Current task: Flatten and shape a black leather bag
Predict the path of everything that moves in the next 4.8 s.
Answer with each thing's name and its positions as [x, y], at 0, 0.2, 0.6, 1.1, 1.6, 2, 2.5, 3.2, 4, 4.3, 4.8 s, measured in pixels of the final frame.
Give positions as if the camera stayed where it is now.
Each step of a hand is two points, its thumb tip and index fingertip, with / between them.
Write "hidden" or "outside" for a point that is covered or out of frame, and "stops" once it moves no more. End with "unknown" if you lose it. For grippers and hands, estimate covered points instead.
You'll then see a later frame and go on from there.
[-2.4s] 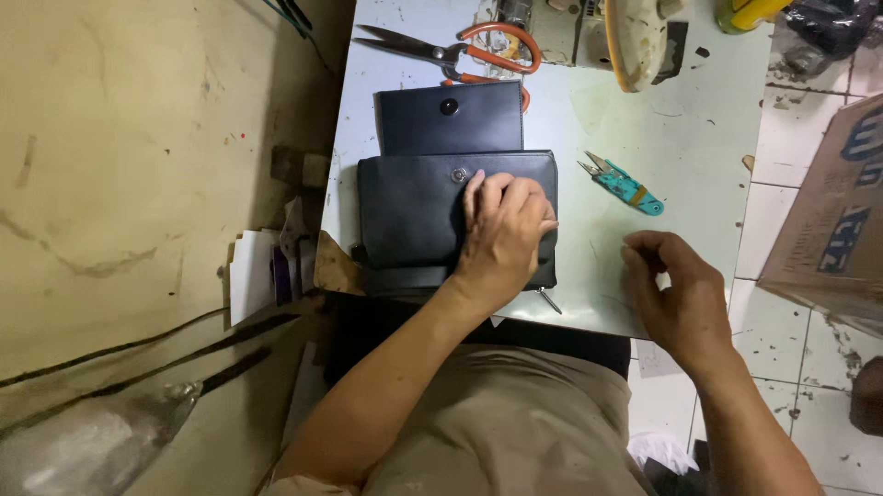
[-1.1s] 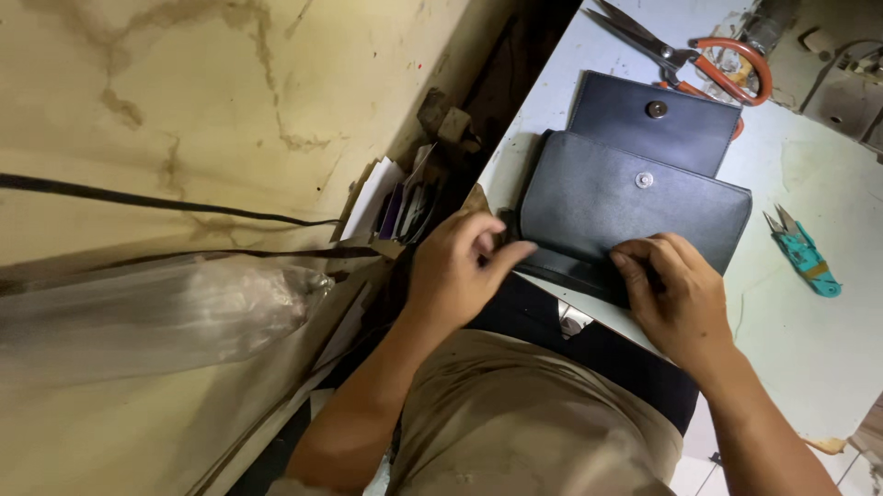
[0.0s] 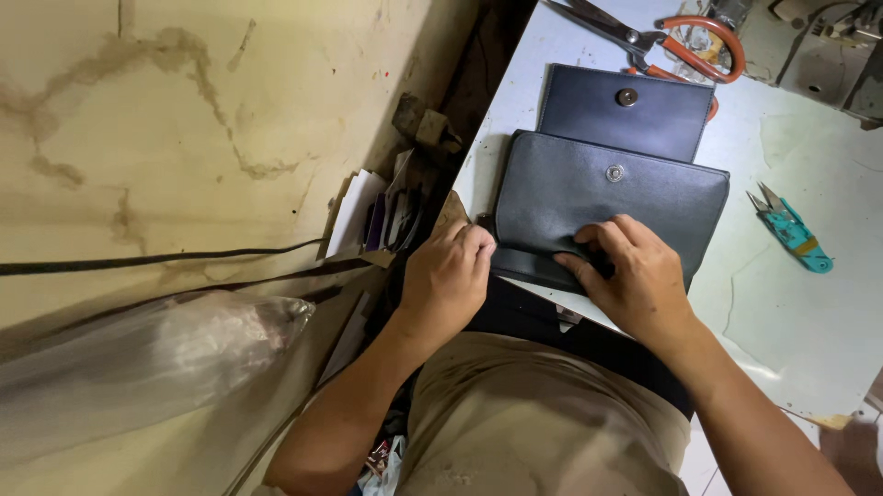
teal thread snips: [792, 230] [792, 230] [792, 230] [792, 230] [792, 230] [792, 230] [792, 230] [792, 230] [750, 238] [549, 277] [522, 276]
left hand: [492, 250]/[484, 251] [510, 252]/[493, 247] [491, 242]/[486, 249] [523, 280]/[517, 258] [500, 264]/[486, 252] [506, 254]/[495, 248] [486, 252]/[499, 264] [493, 262]/[489, 245] [486, 265]/[483, 259] [492, 258]/[489, 269] [488, 261]/[490, 272]
right hand: [564, 257]/[580, 239] [566, 259]/[577, 242] [582, 253]/[586, 246] [561, 255]/[574, 252] [705, 308]/[705, 293] [644, 298]/[643, 290] [642, 292]/[634, 284] [524, 256]/[522, 253] [782, 246]/[755, 226] [551, 292]/[551, 252] [541, 279]/[522, 261]

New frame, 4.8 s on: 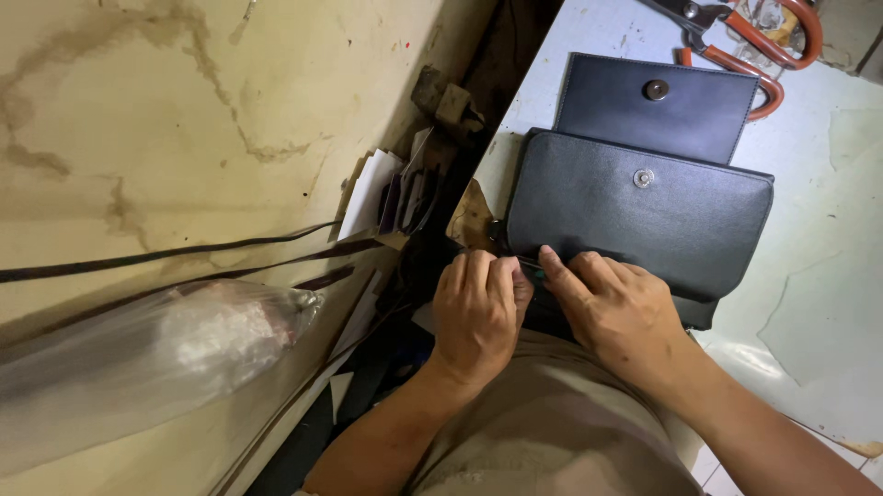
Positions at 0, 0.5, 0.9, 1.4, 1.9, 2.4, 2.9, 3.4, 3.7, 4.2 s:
teal thread snips: [544, 277] [760, 230] [842, 252] [838, 235] stops
left hand: [509, 261]/[510, 272] [439, 323]/[445, 295] [485, 314]/[494, 283] [563, 310]/[580, 295] [561, 307]/[571, 296] [599, 315]/[609, 282] [604, 322]/[602, 258] [598, 319]/[598, 253] [600, 319]/[599, 252] [602, 324]/[592, 251]
right hand: [565, 283]/[545, 262] [757, 256]/[759, 216] [853, 248]/outside [598, 279]/[619, 265] [607, 285]/[627, 280] [677, 283]/[686, 281] [629, 318]/[633, 264] [644, 313]/[636, 250] [644, 317]/[630, 250] [640, 319]/[629, 247]

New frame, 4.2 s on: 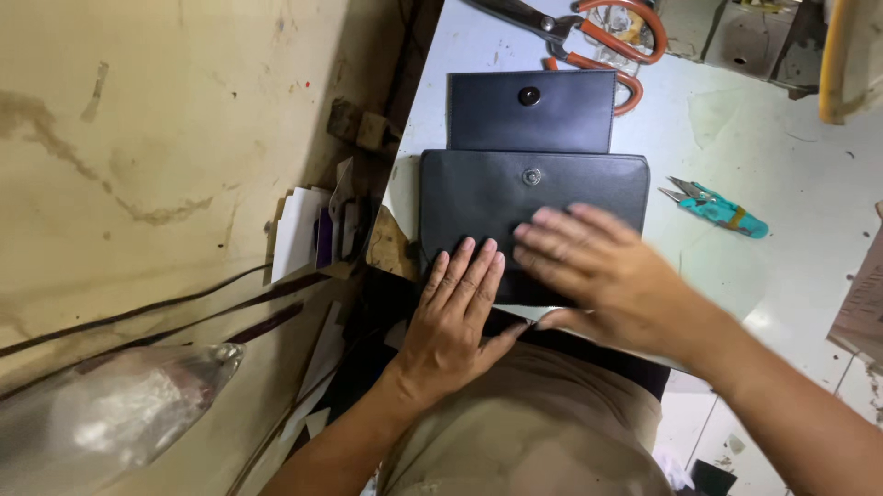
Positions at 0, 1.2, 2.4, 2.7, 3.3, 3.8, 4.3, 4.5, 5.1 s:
black leather bag: [531, 204] [528, 210] [553, 206] [546, 207] [539, 201] [519, 202] [510, 201] [517, 199] [511, 207]
left hand: [525, 324]/[500, 256] [503, 314]/[505, 301] [620, 353]/[626, 350] [551, 282]/[555, 262] [548, 308]/[569, 292] [609, 301]/[589, 216] [359, 177]/[314, 125] [588, 298]/[553, 224] [732, 452]/[778, 365]
right hand: [554, 314]/[532, 248] [527, 282]/[547, 269] [746, 305]/[747, 286] [599, 271]/[633, 240] [698, 243]/[709, 261] [687, 235]/[644, 228] [647, 175]/[612, 144] [655, 164]/[636, 158] [674, 358]/[692, 295]

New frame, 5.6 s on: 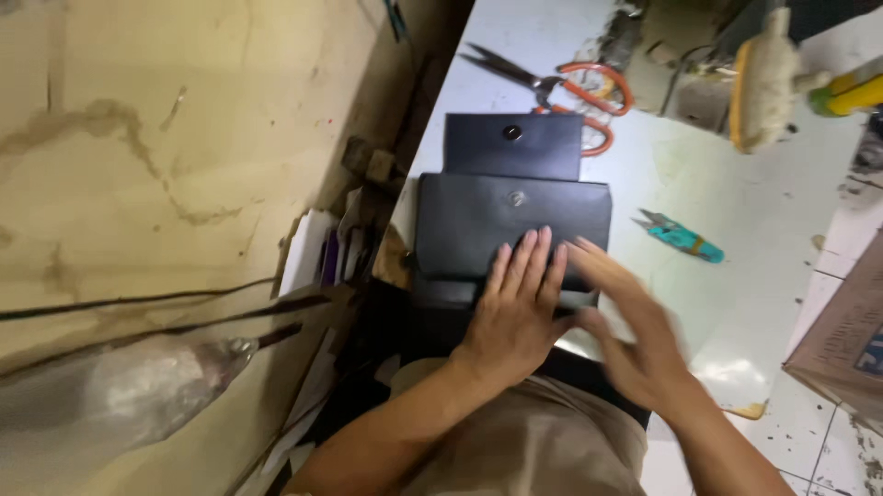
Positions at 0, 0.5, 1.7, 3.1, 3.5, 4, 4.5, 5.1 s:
black leather bag: [513, 223] [513, 212] [482, 226] [486, 218] [484, 219] [487, 223] [493, 221] [502, 228]
left hand: [580, 319]/[567, 255] [445, 275]/[420, 230] [450, 302]/[433, 275] [450, 299]/[437, 271] [446, 296]/[432, 269] [451, 299]/[433, 268] [442, 270]/[417, 240] [448, 273]/[404, 230]
right hand: [589, 316]/[570, 265] [586, 221]/[604, 185] [442, 242]/[449, 184] [444, 250]/[430, 243] [476, 253]/[457, 252] [505, 261]/[485, 262] [495, 257]/[474, 257] [468, 251]/[442, 247]

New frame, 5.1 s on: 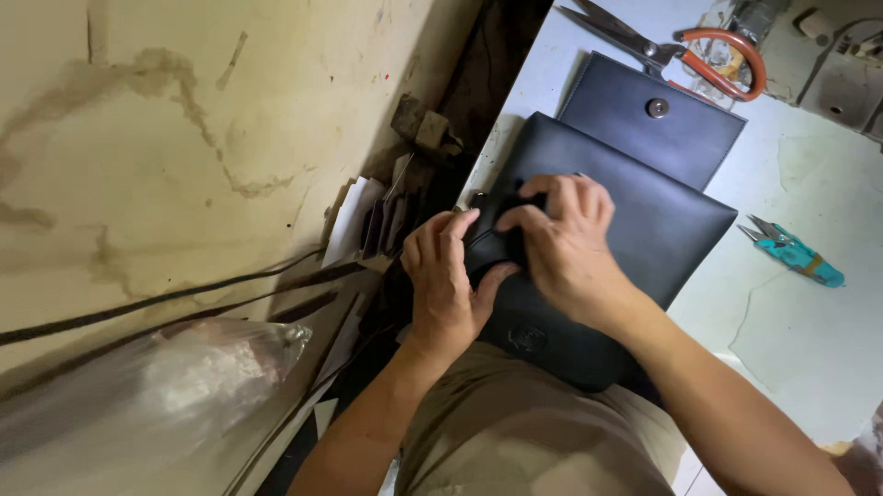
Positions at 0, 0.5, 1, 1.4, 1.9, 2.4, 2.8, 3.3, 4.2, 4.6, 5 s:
left hand: [518, 264]/[474, 211] [516, 264]/[489, 223] [514, 265]/[484, 224] [517, 265]/[484, 222] [517, 264]/[483, 221] [517, 264]/[489, 221] stops
right hand: [539, 238]/[511, 231] [538, 247]/[514, 236] [533, 239]/[507, 233] [548, 243]/[523, 239] [598, 264]/[573, 261] [556, 245]/[530, 238] [545, 240]/[521, 235] [579, 256]/[554, 254] [568, 247]/[546, 247] [569, 247]/[546, 245] [566, 244]/[542, 241]

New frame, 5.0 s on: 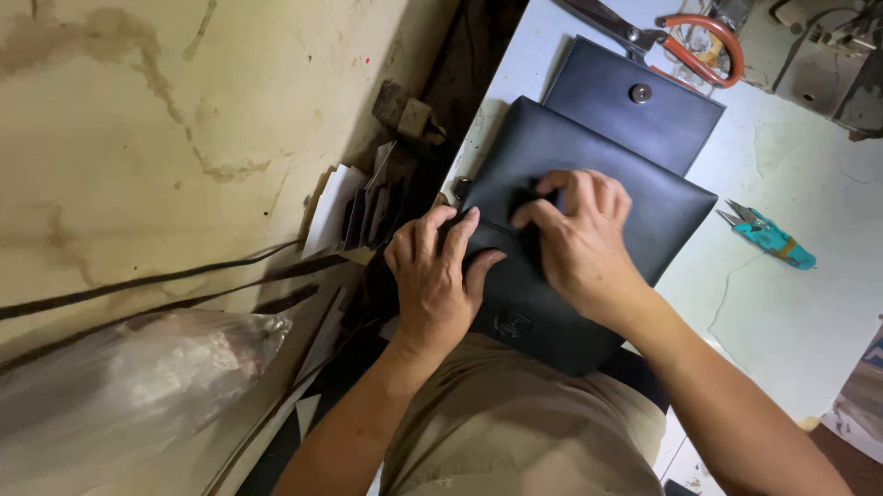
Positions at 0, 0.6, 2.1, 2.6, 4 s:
left hand: [503, 252]/[475, 214] [503, 252]/[475, 215] [504, 252]/[476, 216] [504, 251]/[476, 215] [537, 269]/[528, 248]
right hand: [552, 232]/[528, 229] [566, 241]/[541, 240] [578, 246]/[555, 248] [569, 245]/[547, 238] [644, 217]/[619, 223]

